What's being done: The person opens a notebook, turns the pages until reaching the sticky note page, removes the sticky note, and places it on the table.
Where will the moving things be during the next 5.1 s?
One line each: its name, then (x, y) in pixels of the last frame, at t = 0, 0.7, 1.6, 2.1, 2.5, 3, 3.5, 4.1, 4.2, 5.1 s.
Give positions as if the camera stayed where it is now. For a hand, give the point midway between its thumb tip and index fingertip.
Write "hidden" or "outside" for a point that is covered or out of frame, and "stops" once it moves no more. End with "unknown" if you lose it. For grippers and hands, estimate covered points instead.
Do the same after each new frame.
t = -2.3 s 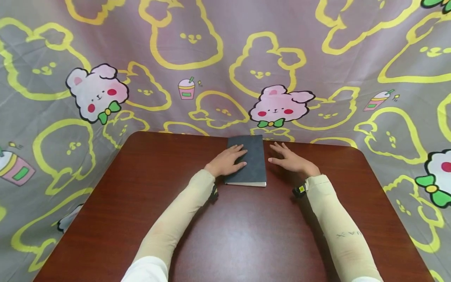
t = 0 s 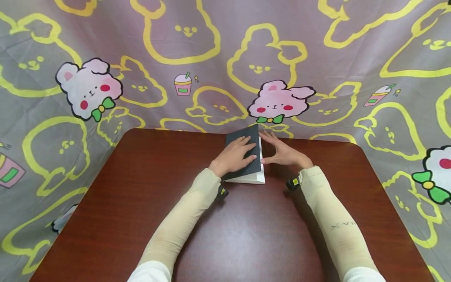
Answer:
dark blue notebook with white pages: (244, 157) (242, 156) (240, 158) (230, 157) (225, 158) stops
left hand: (256, 151) (253, 141) (226, 133) (199, 138) (193, 149) (212, 155) (217, 158) unknown
right hand: (259, 148) (252, 142) (254, 160) stops

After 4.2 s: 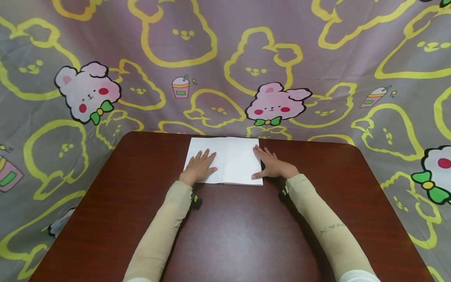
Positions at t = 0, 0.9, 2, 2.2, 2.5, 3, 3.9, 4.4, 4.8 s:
left hand: (216, 160) (228, 168) (239, 177) (238, 177) (237, 180) (234, 180) (229, 173) (224, 160) (219, 156)

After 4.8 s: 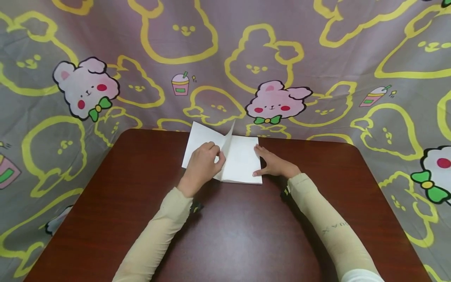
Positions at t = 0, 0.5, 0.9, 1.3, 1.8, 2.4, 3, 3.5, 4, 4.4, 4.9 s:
left hand: (218, 155) (209, 157) (197, 160) (189, 165) (183, 174) (183, 178) (199, 165) (221, 154) (221, 155) unknown

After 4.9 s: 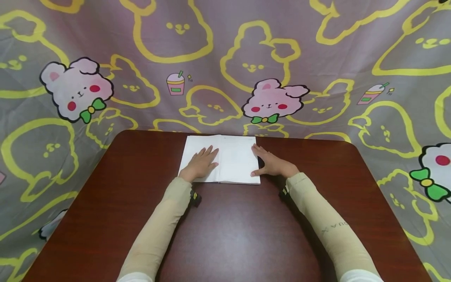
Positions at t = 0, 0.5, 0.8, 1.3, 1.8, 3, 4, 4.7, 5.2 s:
left hand: (217, 156) (216, 159) (222, 165) (231, 174) (232, 178) (228, 177) (221, 173) (216, 160) (209, 155)

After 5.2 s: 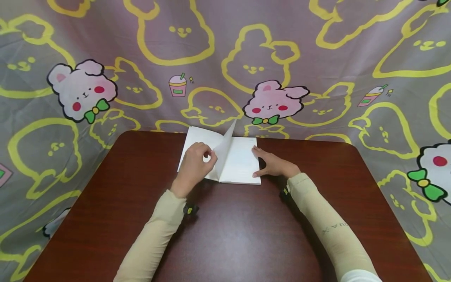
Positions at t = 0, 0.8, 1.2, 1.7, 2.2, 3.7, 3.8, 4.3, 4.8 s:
left hand: (210, 155) (187, 166) (182, 171) (179, 178) (178, 180) (218, 156) stops

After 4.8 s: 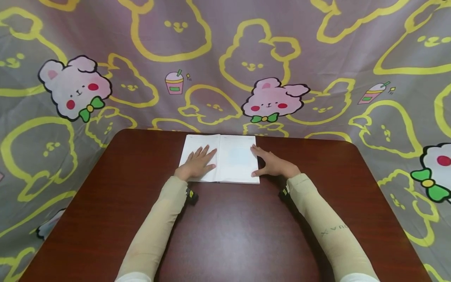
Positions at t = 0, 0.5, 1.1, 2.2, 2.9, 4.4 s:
left hand: (215, 157) (218, 162) (229, 178) (228, 177) (216, 174) (200, 158)

